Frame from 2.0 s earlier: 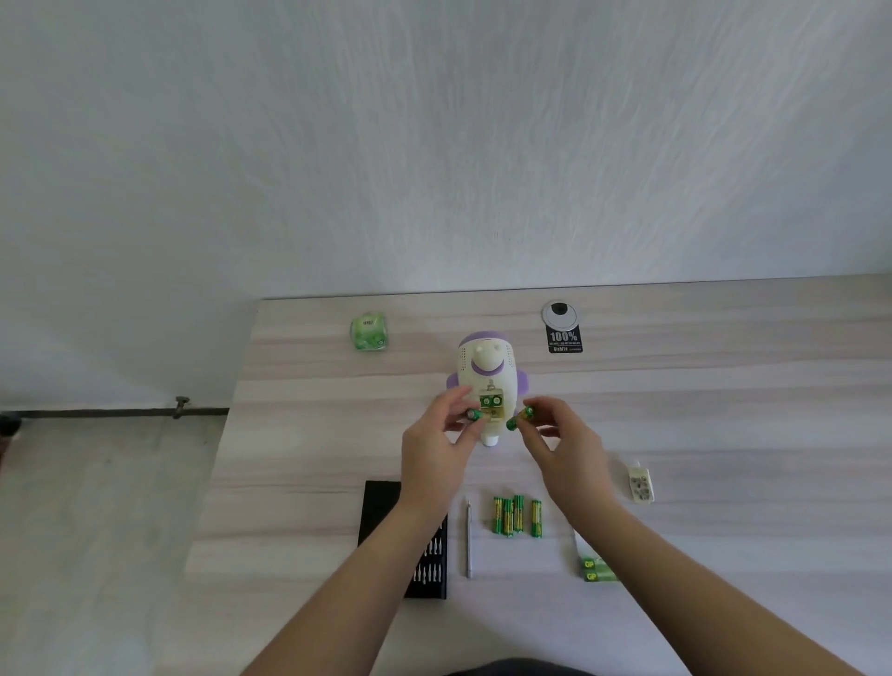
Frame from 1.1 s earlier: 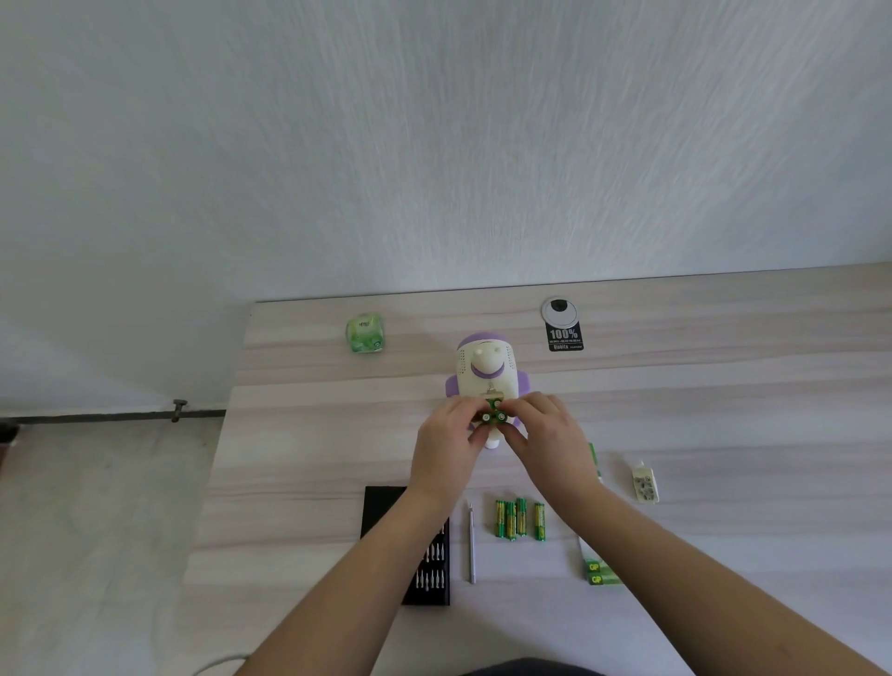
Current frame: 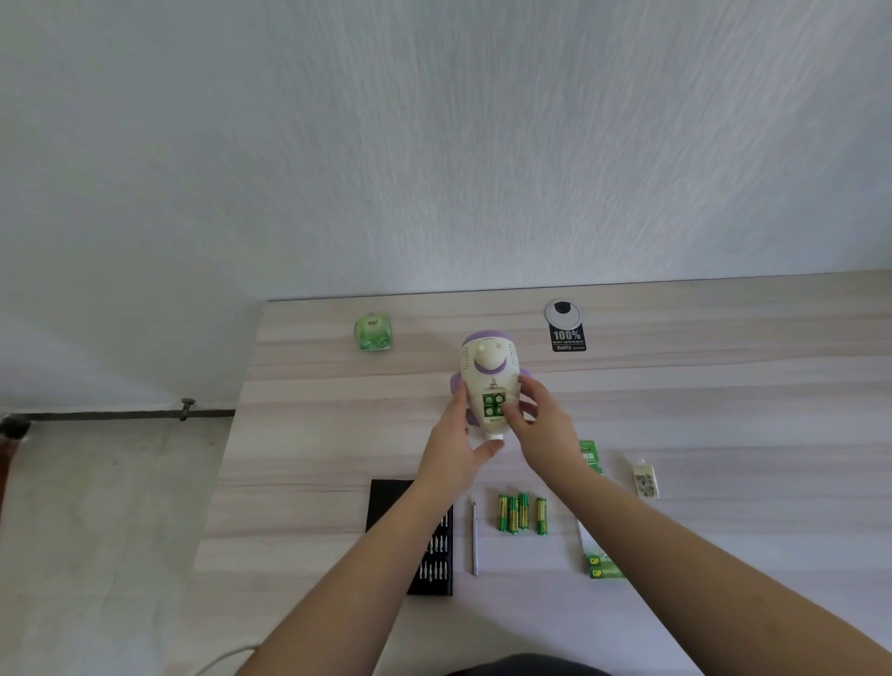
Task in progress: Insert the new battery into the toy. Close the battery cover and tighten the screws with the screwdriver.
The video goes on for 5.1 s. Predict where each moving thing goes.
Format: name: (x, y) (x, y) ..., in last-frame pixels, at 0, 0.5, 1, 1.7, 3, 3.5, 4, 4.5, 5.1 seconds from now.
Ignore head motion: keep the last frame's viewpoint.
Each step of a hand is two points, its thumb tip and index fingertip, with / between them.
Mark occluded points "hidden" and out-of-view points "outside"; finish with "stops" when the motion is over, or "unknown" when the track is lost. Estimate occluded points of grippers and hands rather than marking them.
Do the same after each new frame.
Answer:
white and purple toy: (491, 382) (492, 385) (488, 405) (496, 416) (505, 427) (505, 426) stops
green AA battery: (489, 411) (496, 411) (498, 433) (505, 438) (516, 437) (514, 439) (516, 435) (519, 425) (519, 425)
green AA battery: (499, 411) (506, 409) (507, 429) (513, 432) (523, 429) (521, 430) (523, 427) (524, 417) (524, 417)
white battery cover: (645, 479) (645, 479) (645, 479) (645, 479) (645, 479) (646, 483) (653, 476) (582, 425) (552, 414)
left hand: (502, 440)/(464, 373) (505, 440)/(475, 381) (505, 459)/(476, 409) (501, 451)/(481, 369) (497, 451)/(499, 405) (494, 454)/(495, 408) (497, 450)/(495, 404) (503, 441)/(496, 398) (507, 443)/(497, 395)
right hand: (507, 403)/(515, 376) (511, 400)/(516, 375) (512, 422)/(514, 389) (515, 421)/(503, 393) (676, 470)/(662, 454) (647, 477)/(653, 482) (664, 470)/(660, 476) (598, 424)/(581, 419) (558, 413)/(536, 405)

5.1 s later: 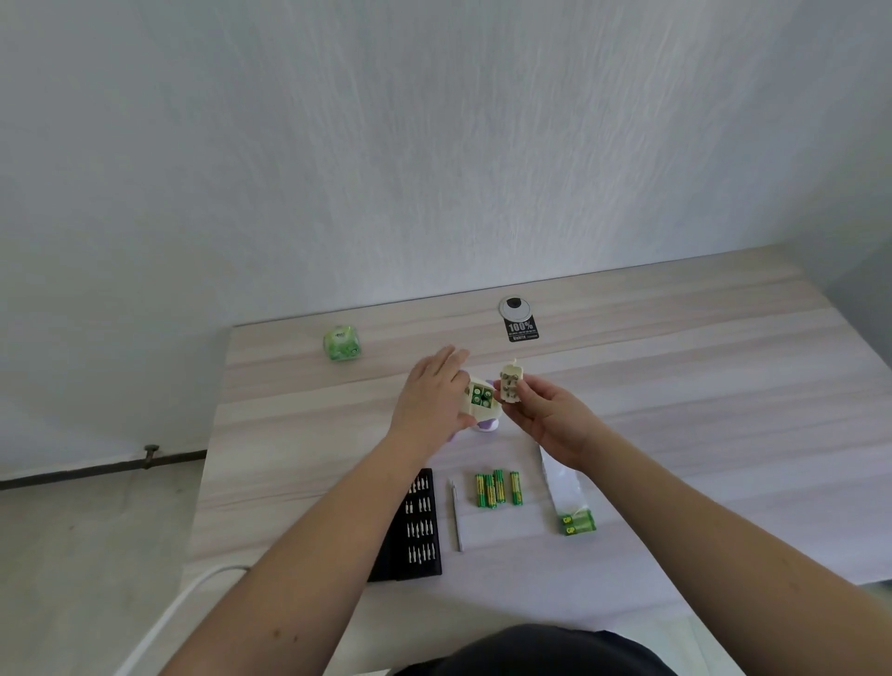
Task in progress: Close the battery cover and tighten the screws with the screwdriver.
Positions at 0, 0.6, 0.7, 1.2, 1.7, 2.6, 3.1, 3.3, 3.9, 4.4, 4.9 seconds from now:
white battery cover: (510, 383) (505, 383) (505, 382) (498, 389) (499, 390) (486, 394) stops
left hand: (476, 420)/(462, 379) (474, 432)/(458, 388) (475, 432)/(458, 388) (478, 421)/(464, 378) (480, 420)/(463, 381) (482, 422)/(465, 379) (477, 398)/(473, 378) stops
right hand: (516, 383)/(496, 380) (518, 377)/(492, 380) (517, 378)/(493, 377) (505, 389)/(491, 375) (498, 397)/(495, 379) (487, 403)/(486, 388) stops

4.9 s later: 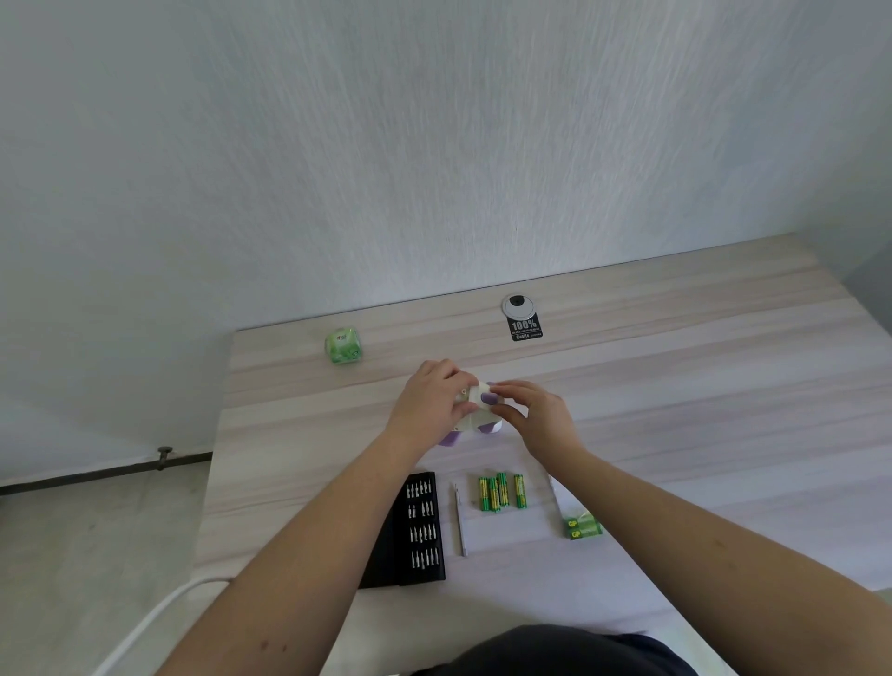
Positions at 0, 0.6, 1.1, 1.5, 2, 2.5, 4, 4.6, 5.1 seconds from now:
left hand: (475, 401)/(474, 381) (474, 404)/(474, 381) (478, 406)/(475, 379) (472, 421)/(474, 383) (472, 423)/(473, 368) (472, 421)/(472, 369) (468, 430)/(471, 373) (467, 430)/(463, 357) (471, 425)/(418, 386)
right hand: (492, 405)/(488, 393) (494, 401)/(489, 396) (491, 402)/(489, 398) (475, 391)/(482, 387) (472, 396)/(483, 376) (471, 394)/(476, 378) (472, 411)/(472, 387) (489, 394)/(475, 395) (486, 410)/(484, 399)

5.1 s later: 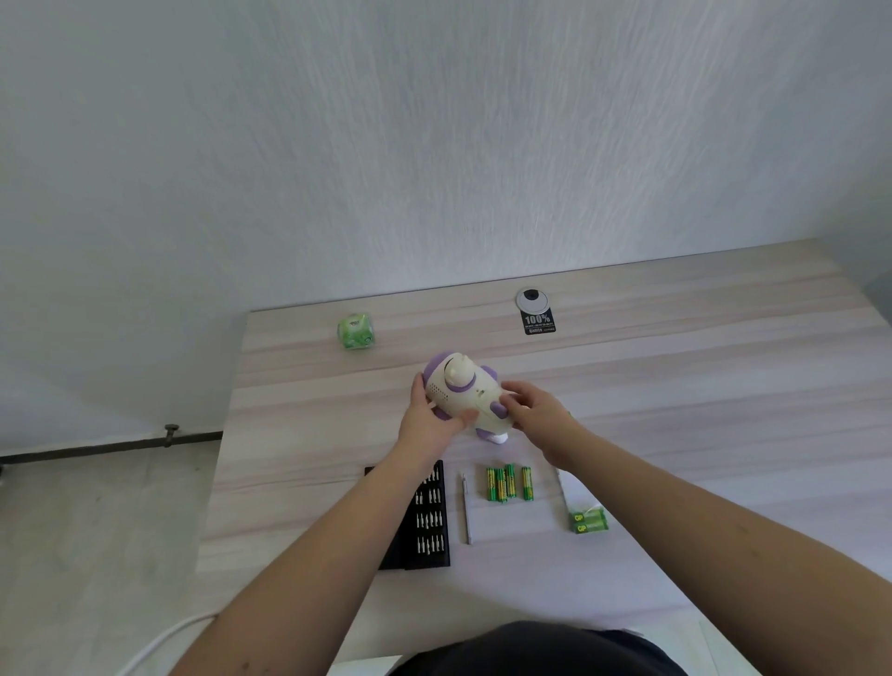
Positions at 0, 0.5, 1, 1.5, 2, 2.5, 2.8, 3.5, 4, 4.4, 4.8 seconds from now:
silver screwdriver: (464, 509) (464, 509) (464, 509) (464, 509) (464, 509) (463, 499) (465, 504) (500, 514) (508, 507) (509, 499) (484, 473)
left hand: (482, 414)/(430, 374) (492, 395)/(447, 355) (481, 397)/(443, 353) (480, 394)/(448, 347) (477, 390)/(439, 359) (423, 433)/(424, 432) (436, 478)/(436, 473) (468, 487)/(473, 473) (479, 489)/(483, 486) (471, 477)/(471, 481) (442, 446)/(441, 436)
right hand: (498, 401)/(496, 390) (493, 391)/(499, 381) (490, 388)/(496, 379) (490, 389)/(499, 379) (528, 400)/(527, 410) (460, 514)/(469, 521) (461, 516)/(473, 521) (502, 528)/(505, 539) (511, 522)/(514, 533) (513, 512)/(515, 520) (496, 489)/(498, 490)

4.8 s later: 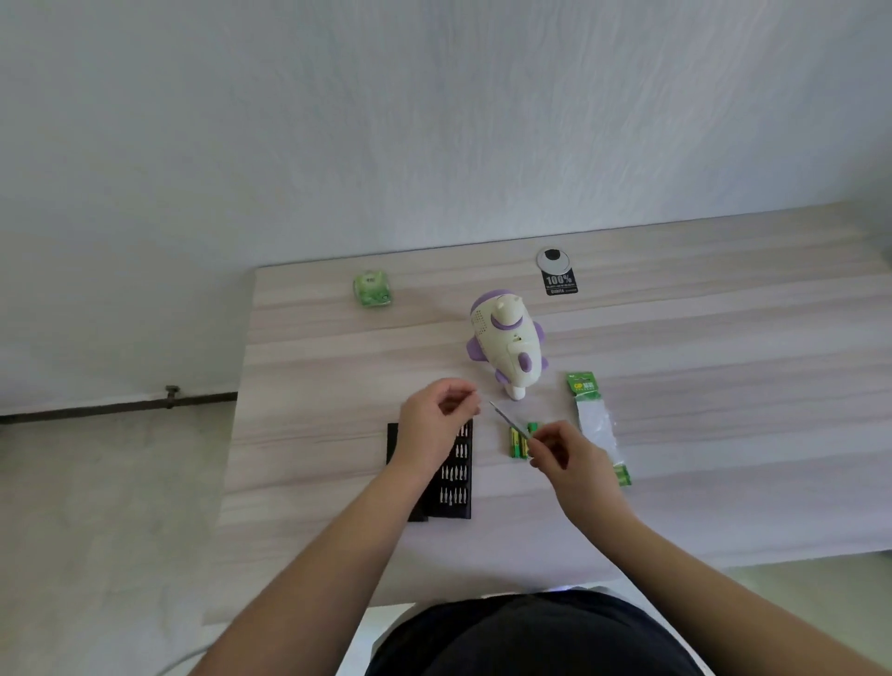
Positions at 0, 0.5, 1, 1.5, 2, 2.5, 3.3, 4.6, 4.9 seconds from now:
silver screwdriver: (519, 428) (546, 394) (554, 386) (551, 387) (539, 402) (535, 404) (569, 362) (552, 346) (552, 347)
tiny screw: (477, 393) (490, 385) (497, 380) (498, 381) (493, 389) (490, 385) (531, 340) (517, 333) (517, 333)
left hand: (474, 401)/(474, 392) (467, 373)/(484, 385) (485, 372)/(505, 381) (488, 373)/(503, 382) (485, 375)/(492, 394) (482, 373)/(501, 385) (489, 339)/(481, 320) (522, 342)/(503, 300) (522, 343)/(506, 300)
right hand: (531, 443)/(533, 444) (566, 389)/(561, 392) (576, 382)/(569, 384) (573, 384)/(568, 388) (537, 411)/(532, 398) (527, 407)/(522, 396) (573, 361)/(564, 357) (549, 344)/(544, 346) (549, 343)/(544, 346)

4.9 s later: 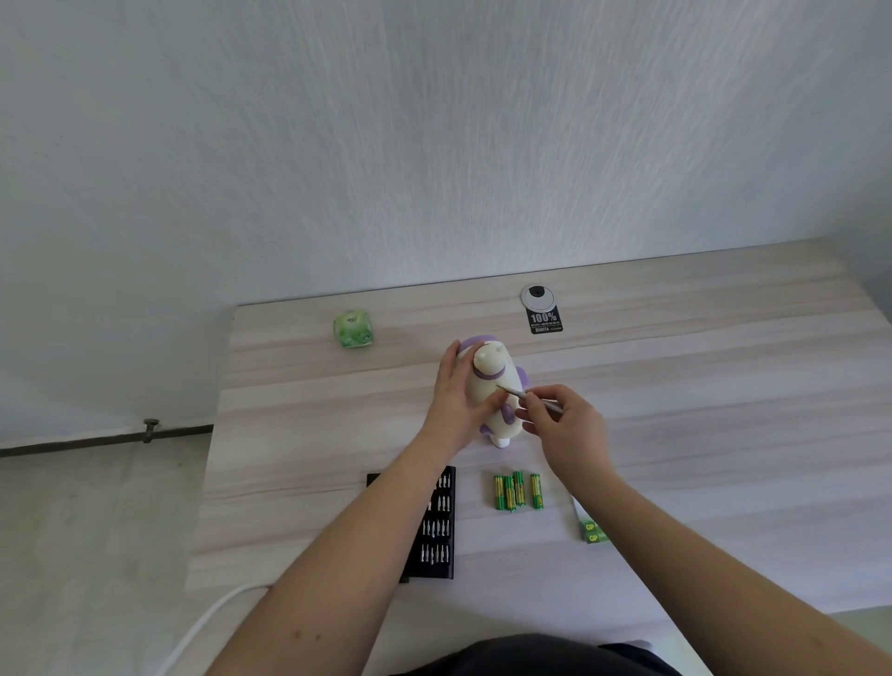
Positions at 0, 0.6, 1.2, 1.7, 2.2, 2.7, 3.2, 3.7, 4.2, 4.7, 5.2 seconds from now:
silver screwdriver: (534, 400) (533, 400) (530, 395) (514, 378) (512, 383) (509, 386) (509, 384) (508, 385) (508, 386) hidden hidden
right hand: (530, 396)/(525, 399) (531, 396)/(525, 397) (526, 391)/(522, 395) (522, 368)/(516, 369) (527, 370)/(520, 370) (502, 365)/(533, 375) (503, 363)/(531, 372) (504, 365)/(533, 374) (505, 366)/(540, 379) (508, 374)/(516, 376) (513, 371)/(521, 378)

